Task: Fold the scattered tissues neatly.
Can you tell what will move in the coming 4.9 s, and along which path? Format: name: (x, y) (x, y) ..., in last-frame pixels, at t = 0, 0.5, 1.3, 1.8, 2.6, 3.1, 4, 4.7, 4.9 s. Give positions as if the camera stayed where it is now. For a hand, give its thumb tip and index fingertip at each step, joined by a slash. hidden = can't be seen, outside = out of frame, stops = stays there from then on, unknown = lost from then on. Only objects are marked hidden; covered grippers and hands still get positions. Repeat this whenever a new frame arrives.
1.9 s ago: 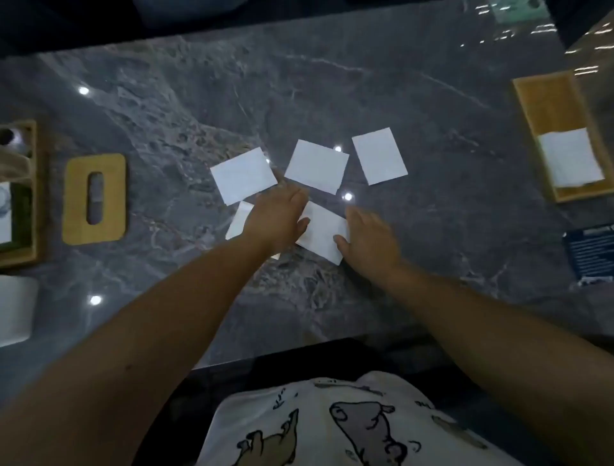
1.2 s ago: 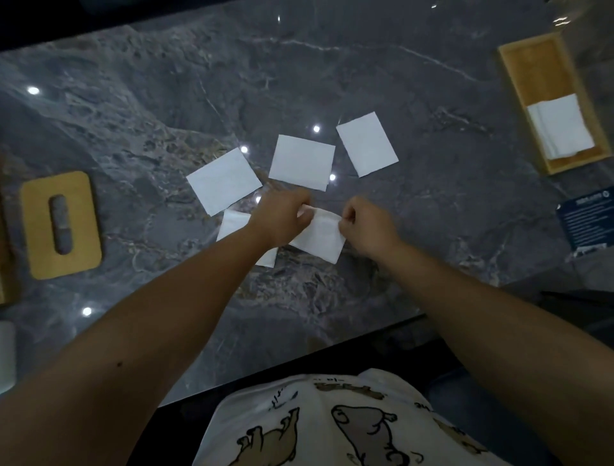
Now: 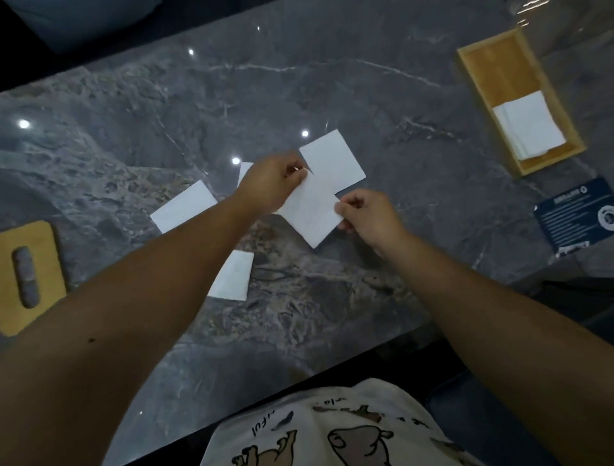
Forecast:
white folded tissue: (312, 209) (329, 163) (333, 169) (329, 170) (292, 169) (261, 192) (269, 187) (274, 182) (275, 183)
left hand: (302, 169)/(303, 172) (335, 126)/(335, 128) (331, 132)/(329, 129) (335, 134)/(344, 127) (268, 139)/(270, 143) (243, 163)/(244, 165) (247, 161)/(245, 163) (248, 162)/(245, 165) (249, 165)/(245, 159)
right hand: (338, 203)/(337, 208) (352, 163)/(351, 171) (353, 166)/(363, 160) (351, 172)/(356, 172) (319, 147)/(318, 149) (289, 175)/(287, 177) (295, 164)/(293, 169) (294, 152)/(294, 158) (291, 157)/(295, 149)

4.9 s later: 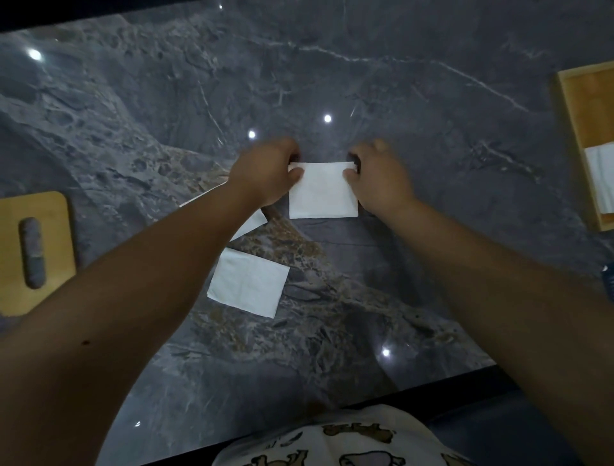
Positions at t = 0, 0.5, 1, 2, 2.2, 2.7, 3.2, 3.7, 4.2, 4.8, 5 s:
white folded tissue: (323, 190) (321, 196) (293, 214) (248, 283) (249, 283) (244, 289) (226, 259) (223, 217) (231, 215) (220, 224) (184, 218)
left hand: (300, 166)/(295, 158) (296, 169)/(295, 166) (263, 185)/(270, 184) (227, 247)/(235, 240) (232, 252)/(241, 239) (222, 263)/(222, 253) (192, 245)/(197, 242) (185, 203)/(183, 201) (194, 206)/(186, 194) (185, 214)/(186, 204) (132, 218)/(128, 212)
right hand: (348, 166)/(353, 155) (348, 176)/(346, 173) (323, 193)/(320, 192) (279, 267)/(282, 260) (279, 270)/(289, 255) (275, 271)/(277, 269) (244, 225)/(242, 223) (232, 182)/(232, 179) (237, 186)/(225, 166) (229, 195)/(226, 187) (196, 199)/(201, 190)

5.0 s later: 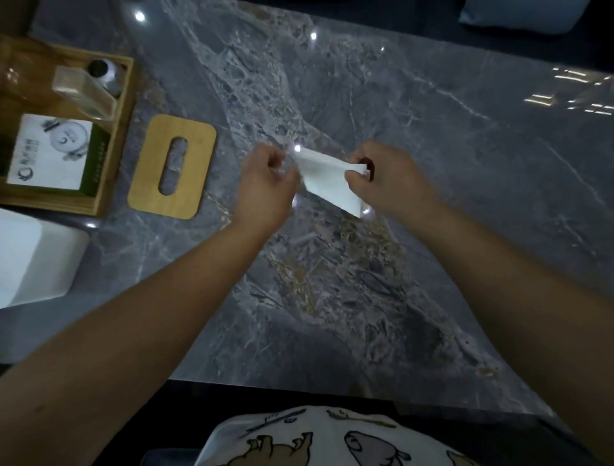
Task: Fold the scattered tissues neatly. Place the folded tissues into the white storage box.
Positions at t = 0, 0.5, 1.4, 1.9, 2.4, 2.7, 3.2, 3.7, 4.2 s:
white folded tissue: (331, 181) (255, 246) (185, 283) (194, 279) (200, 291) (186, 289) (64, 343) outside outside
left hand: (293, 165)/(289, 160) (242, 246)/(257, 234) (168, 297)/(171, 292) (180, 296)/(172, 294) (191, 302)/(173, 301) (175, 300)/(159, 296) outside/(31, 345) outside outside
right hand: (352, 169)/(355, 164) (263, 301)/(277, 260) (207, 279)/(191, 273) (207, 282)/(207, 263) (211, 290)/(203, 274) (198, 285)/(198, 271) (78, 306)/(58, 310) outside outside

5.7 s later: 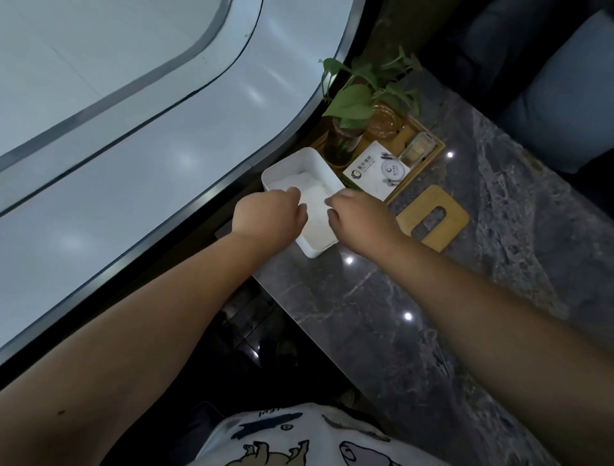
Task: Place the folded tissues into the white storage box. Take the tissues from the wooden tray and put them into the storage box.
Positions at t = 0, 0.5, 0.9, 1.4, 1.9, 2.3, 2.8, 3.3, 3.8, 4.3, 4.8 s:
left hand: (301, 199)/(286, 200) (386, 253)/(385, 202) (472, 304)/(485, 249) outside outside outside outside outside outside outside outside
right hand: (332, 207)/(329, 200) (406, 267)/(429, 232) (503, 327)/(531, 295) outside outside outside outside outside outside outside outside

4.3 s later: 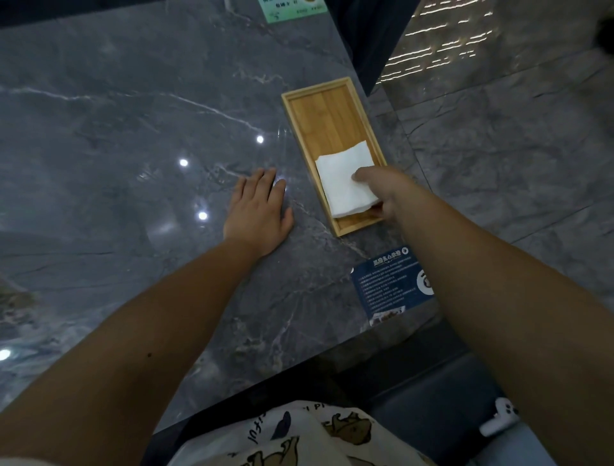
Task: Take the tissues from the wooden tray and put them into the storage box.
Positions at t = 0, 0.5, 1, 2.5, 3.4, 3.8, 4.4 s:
stack of white tissues: (346, 180) (349, 172) (202, 224) outside outside outside outside
left hand: (288, 208)/(278, 180) (287, 204)/(279, 184) (136, 217)/(186, 213) outside outside outside outside
right hand: (352, 177)/(359, 177) (362, 172)/(360, 165) (214, 225)/(206, 216) outside outside outside outside

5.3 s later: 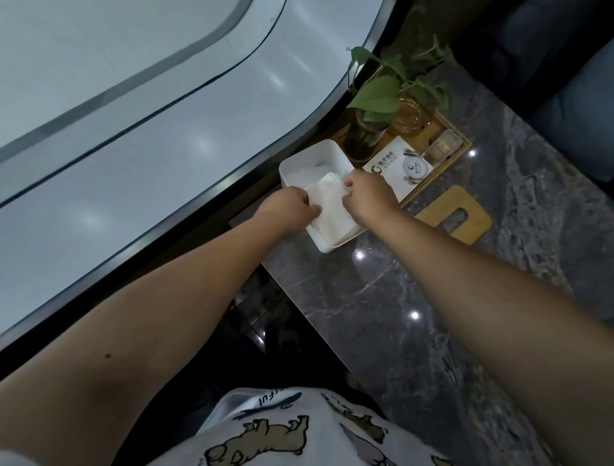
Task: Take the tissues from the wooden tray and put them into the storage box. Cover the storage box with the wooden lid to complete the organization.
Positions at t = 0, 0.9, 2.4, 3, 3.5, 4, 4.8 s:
slotted wooden lid: (454, 218) (454, 218) (454, 218) (450, 226) (451, 262) (446, 265) (394, 216)
left hand: (317, 204)/(308, 212) (319, 209)/(315, 197) (450, 295)/(460, 246) (417, 260)/(425, 229) (424, 312)/(425, 275) (434, 248)/(431, 244) (380, 241)/(379, 211)
right hand: (347, 193)/(348, 180) (343, 222)/(342, 223) (479, 325)/(501, 300) (424, 278)/(446, 255) (436, 320)/(446, 299) (481, 288)/(474, 278) (441, 213)/(439, 198)

